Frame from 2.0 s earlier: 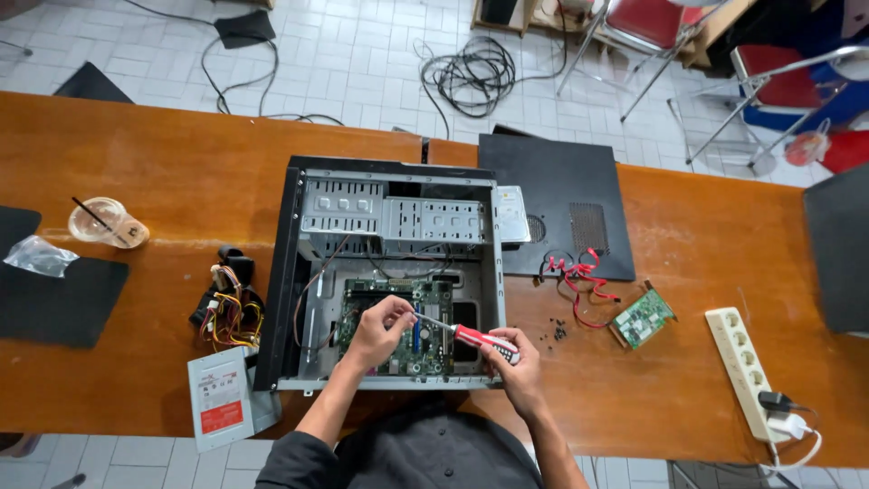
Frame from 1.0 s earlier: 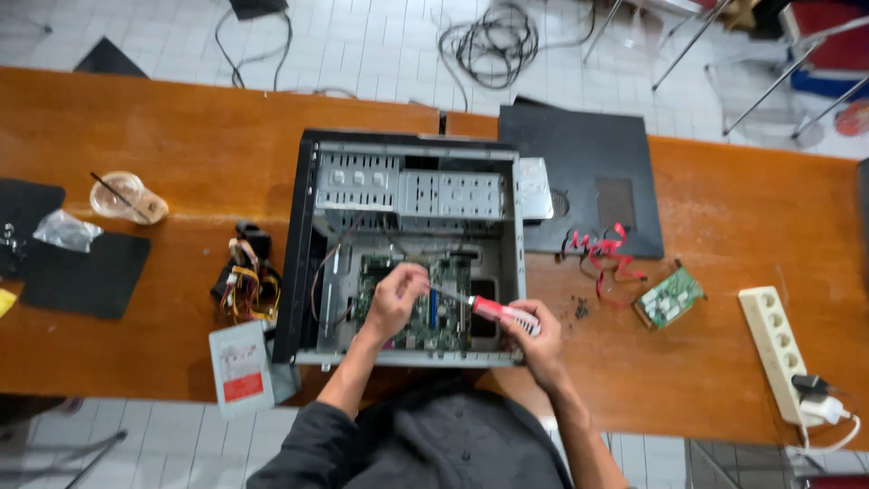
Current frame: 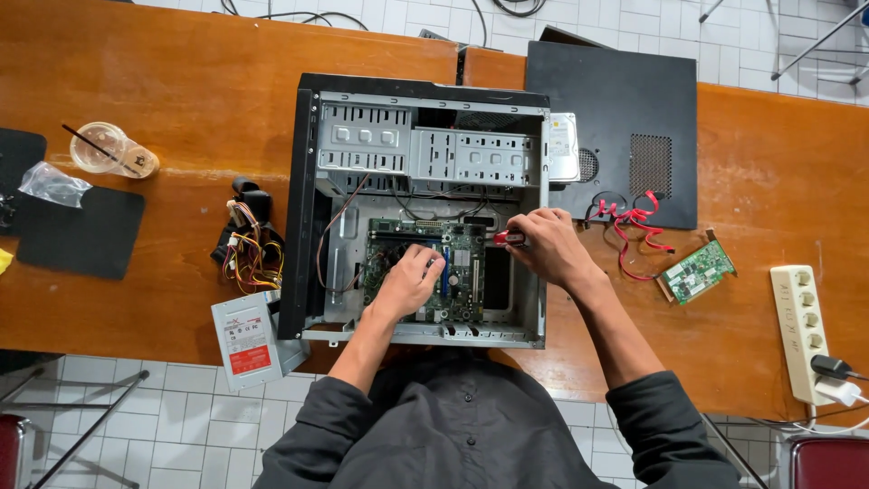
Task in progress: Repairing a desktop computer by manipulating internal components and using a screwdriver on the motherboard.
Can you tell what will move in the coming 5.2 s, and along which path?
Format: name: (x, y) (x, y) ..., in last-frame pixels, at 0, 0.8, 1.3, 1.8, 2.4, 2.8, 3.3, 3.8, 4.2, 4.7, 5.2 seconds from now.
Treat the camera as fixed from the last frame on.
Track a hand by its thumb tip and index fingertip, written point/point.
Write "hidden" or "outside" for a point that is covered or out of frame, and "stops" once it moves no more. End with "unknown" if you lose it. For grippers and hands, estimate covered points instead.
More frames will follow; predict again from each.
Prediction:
red-handled screwdriver: (504, 238) (500, 234) (496, 231) stops
right hand: (508, 249)/(511, 232) (505, 244)/(508, 226) (501, 233)/(511, 213) (483, 220)/(508, 216) (478, 222)/(500, 207) (483, 216)/(504, 213) (480, 220)/(501, 215) (487, 234)/(499, 217) (494, 238)/(495, 211) (484, 224)/(503, 218) (487, 217)/(514, 214)

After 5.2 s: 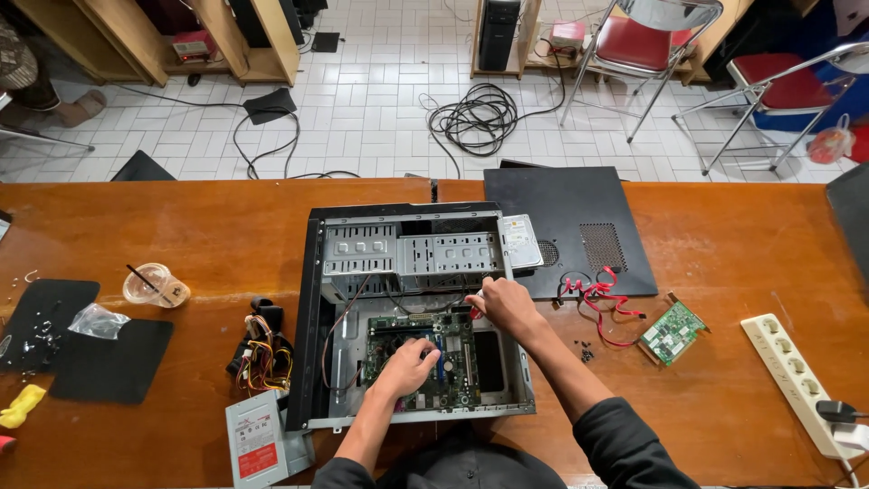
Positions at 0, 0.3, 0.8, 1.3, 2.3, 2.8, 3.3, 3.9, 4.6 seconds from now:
left hand: (437, 351)/(435, 352) (438, 352)/(435, 353) (437, 352)/(435, 352) (438, 352)/(435, 352) (433, 343)/(405, 297) (406, 354)/(399, 335) (407, 357)/(404, 339) (407, 354)/(404, 338) (405, 350)/(403, 337)
right hand: (468, 300)/(491, 295) (482, 308)/(477, 298) (471, 309)/(476, 287) (467, 300)/(490, 301) (481, 318)/(478, 306) (473, 312)/(477, 298) stops

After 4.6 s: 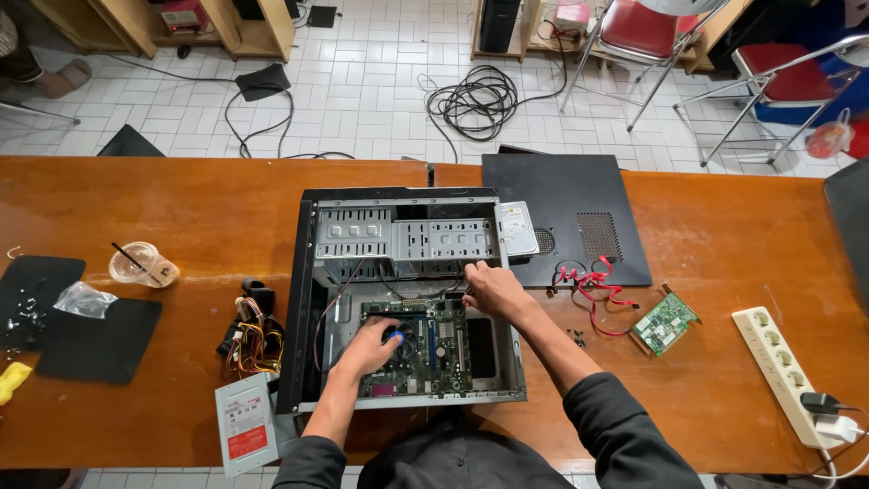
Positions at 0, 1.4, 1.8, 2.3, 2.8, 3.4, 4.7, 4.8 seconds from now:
red-handled screwdriver: (467, 295) (469, 294) (470, 296) (471, 296) (470, 298) (571, 298) (563, 399) (562, 396)
left hand: (399, 334)/(398, 322) (400, 335)/(398, 322) (399, 335)/(398, 322) (400, 335)/(398, 322) (399, 336)/(398, 323) (401, 336)/(399, 324) (440, 331)/(429, 316) (439, 331)/(430, 316)
right hand: (466, 302)/(475, 281) (468, 303)/(476, 279) (470, 302)/(474, 279) (475, 302)/(474, 282) (470, 302)/(476, 280) (562, 314)/(584, 300) (561, 410)/(577, 402) (560, 407)/(575, 398)

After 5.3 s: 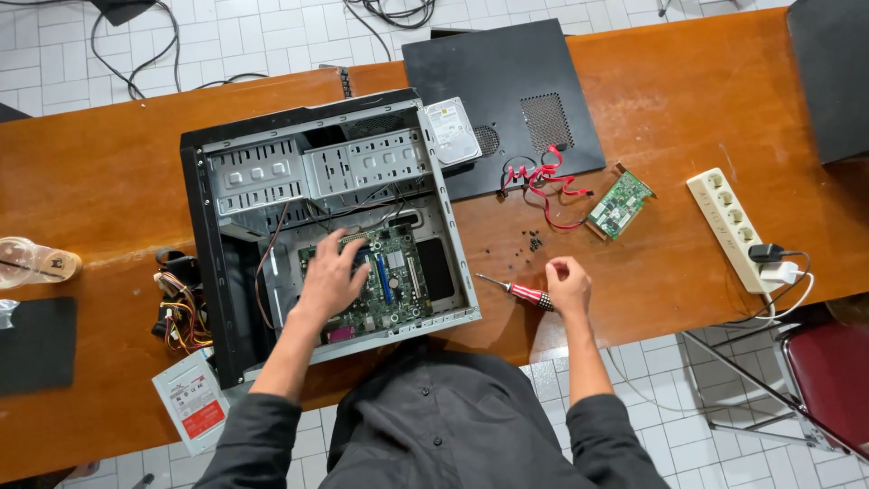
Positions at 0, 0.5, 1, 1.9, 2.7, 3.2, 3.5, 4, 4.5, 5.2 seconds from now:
left hand: (370, 265)/(364, 242) (318, 298)/(314, 278) (324, 286)/(326, 270) (421, 274)/(422, 260) (319, 297)/(319, 284) (387, 294)/(388, 283) (451, 300)/(449, 285) (421, 299)/(420, 278) (412, 320)/(407, 306) (410, 318)/(406, 302)
right hand: (546, 266)/(550, 263) (533, 236)/(536, 233) (542, 222)/(542, 221) (557, 229)/(556, 228) (527, 242)/(533, 238) (503, 246)/(496, 244) (463, 280)/(453, 283) (511, 242)/(509, 242) (543, 247)/(548, 246) (536, 250)/(539, 249)

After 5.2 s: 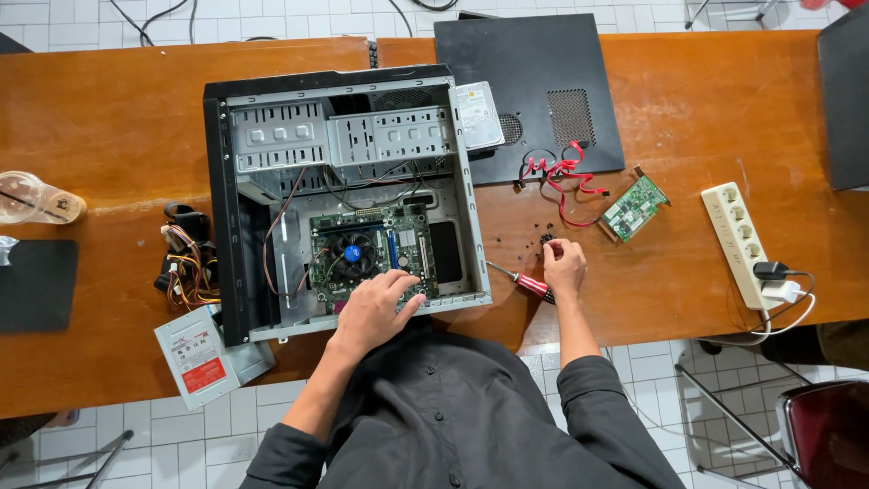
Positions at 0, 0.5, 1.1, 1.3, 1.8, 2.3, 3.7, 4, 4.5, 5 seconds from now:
red-handled screwdriver: (530, 284) (530, 284) (530, 284) (530, 284) (530, 284) (530, 284) (417, 275) stops
small screw: hidden (552, 241) (479, 280) (492, 280) (441, 296) (383, 264) (348, 255) stops
left hand: (421, 298)/(417, 282) (420, 296)/(416, 282) (443, 301)/(448, 284) (454, 310)/(455, 292) (438, 304)/(440, 295) (381, 268)/(382, 264) (345, 260)/(352, 255) (349, 256)/(354, 252) stops
right hand: (546, 246)/(549, 244) (550, 240)/(551, 238) (477, 279)/(480, 277) (496, 278)/(500, 283) (443, 299)/(440, 304) (543, 262)/(536, 271) (424, 284)/(417, 263) (423, 282)/(419, 259) stops

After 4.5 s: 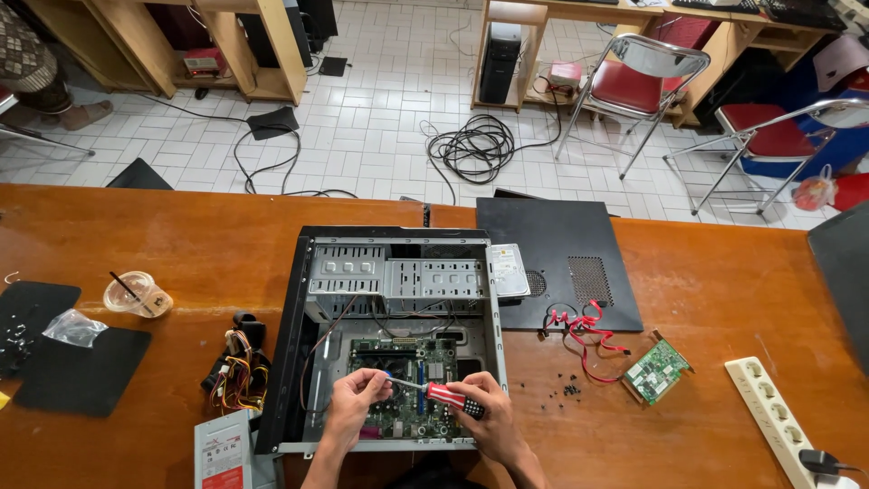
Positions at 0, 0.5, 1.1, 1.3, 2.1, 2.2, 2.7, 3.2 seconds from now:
red-handled screwdriver: (445, 395) (443, 395) (444, 397) (443, 396) (445, 394) (444, 393) (442, 394) (425, 370)
small screw: (388, 378) (386, 378) (390, 380) (389, 380) (389, 375) (388, 375) (386, 375) (372, 357)
left hand: (385, 376)/(389, 377) (385, 376)/(388, 374) (385, 378)/(390, 375) (387, 378)/(390, 376) (386, 378)/(389, 372) (385, 377)/(389, 372) (381, 374)/(389, 363) (292, 380)/(271, 352)
right hand: (451, 408)/(448, 384) (450, 408)/(447, 385) (451, 405)/(449, 390) (449, 405)/(450, 389) (451, 404)/(452, 389) (452, 404)/(451, 389) (450, 404)/(449, 389) (443, 378)/(446, 359)

